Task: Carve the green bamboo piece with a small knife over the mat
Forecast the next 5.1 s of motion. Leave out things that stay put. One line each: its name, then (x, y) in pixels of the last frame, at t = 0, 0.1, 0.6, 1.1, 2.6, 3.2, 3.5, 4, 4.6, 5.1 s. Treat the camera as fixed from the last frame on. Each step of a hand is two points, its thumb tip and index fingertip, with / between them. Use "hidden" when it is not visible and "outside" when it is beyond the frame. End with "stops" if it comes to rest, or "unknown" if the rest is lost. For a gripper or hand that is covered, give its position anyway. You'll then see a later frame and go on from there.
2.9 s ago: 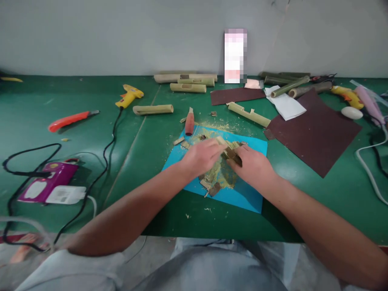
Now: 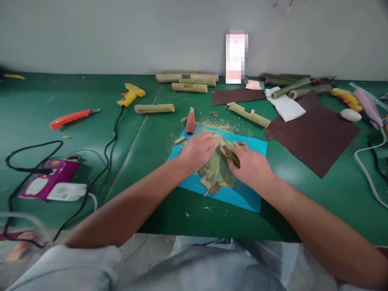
small thin dark knife blade: hidden hidden hidden hidden (213, 150) (210, 139) hidden hidden hidden (209, 141)

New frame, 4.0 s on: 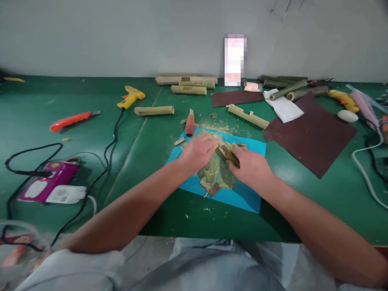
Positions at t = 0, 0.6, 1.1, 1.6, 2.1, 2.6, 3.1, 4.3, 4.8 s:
left hand: (216, 144)/(221, 140) (216, 143)/(220, 141) (216, 143)/(220, 141) (216, 144)/(220, 141) (216, 144)/(220, 141) (217, 145)/(222, 142) (214, 143)/(220, 140) (216, 146)/(222, 143) (210, 139)/(215, 135)

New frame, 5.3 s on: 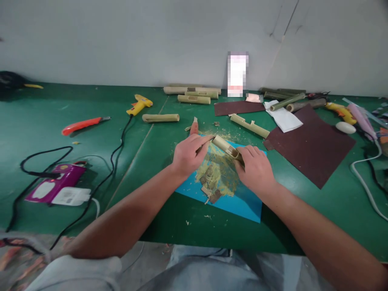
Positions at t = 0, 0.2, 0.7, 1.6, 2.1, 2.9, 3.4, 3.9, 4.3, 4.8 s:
notched green bamboo tube: (228, 149) (228, 150) (230, 157) (230, 157) (225, 154) (228, 158) (230, 155) (231, 151) (232, 149) (229, 153)
small thin dark knife blade: (205, 144) (203, 156) (212, 163) (214, 162) (201, 147) (210, 151) (209, 150) (208, 150) (209, 150) (206, 147)
left hand: (207, 143)/(214, 137) (206, 151)/(215, 145) (211, 164)/(222, 158) (211, 163)/(221, 158) (205, 144)/(211, 138) (214, 149)/(219, 145) (212, 148)/(219, 144) (212, 148)/(219, 145) (213, 148)/(219, 145) (210, 145)/(216, 141)
right hand: (237, 158)/(236, 155) (235, 159)/(233, 151) (232, 161)/(229, 153) (233, 160)/(229, 153) (234, 165)/(231, 157) (234, 163)/(231, 158) (236, 160)/(237, 157) (239, 156)/(241, 155) (240, 158)/(241, 150) (234, 161)/(236, 165)

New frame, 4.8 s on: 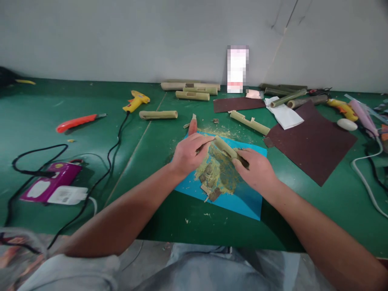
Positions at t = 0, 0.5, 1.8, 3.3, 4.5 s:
notched green bamboo tube: (229, 150) (227, 155) (229, 154) (230, 159) (229, 158)
small thin dark knife blade: (206, 145) (207, 145) (209, 148) (219, 163) (216, 157)
left hand: (209, 142)/(215, 139) (211, 143)/(217, 141) (213, 147)/(217, 143) (222, 155)/(225, 154) (219, 152)/(223, 149)

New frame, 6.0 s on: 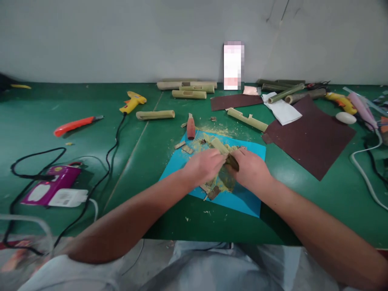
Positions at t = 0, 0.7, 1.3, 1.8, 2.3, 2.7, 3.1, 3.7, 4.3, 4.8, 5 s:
small thin dark knife blade: hidden (213, 151) (211, 147) (218, 160) (215, 155) (219, 162) (211, 148) (211, 148) (216, 158) (212, 146) (218, 161)
left hand: (221, 155)/(222, 155) (219, 151)/(222, 148) (219, 151)/(222, 149) (222, 156)/(225, 155) (219, 153)/(222, 151) (223, 157)/(224, 157) (218, 150)/(221, 148) (217, 149)/(221, 147) (220, 153)/(222, 153) (219, 150)/(222, 148) (223, 157)/(227, 155)

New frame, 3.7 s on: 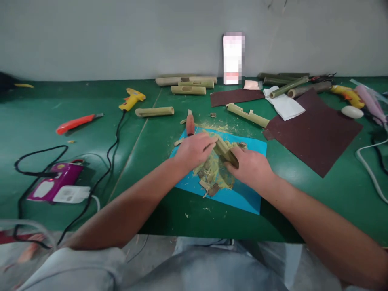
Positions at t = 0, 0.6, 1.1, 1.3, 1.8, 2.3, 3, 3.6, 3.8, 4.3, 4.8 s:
small thin dark knife blade: (209, 146) (215, 156) (210, 144) (217, 159) (213, 151) (209, 144) (210, 145) (212, 146) (210, 144) (220, 164) (216, 152)
left hand: (216, 147)/(220, 145) (219, 151)/(220, 151) (217, 148)/(221, 146) (221, 155)/(225, 153) (220, 152)/(221, 151) (218, 148)/(219, 148) (220, 150)/(221, 151) (214, 143)/(217, 141) (216, 145)/(219, 142) (224, 156)/(225, 156) (219, 148)/(223, 145)

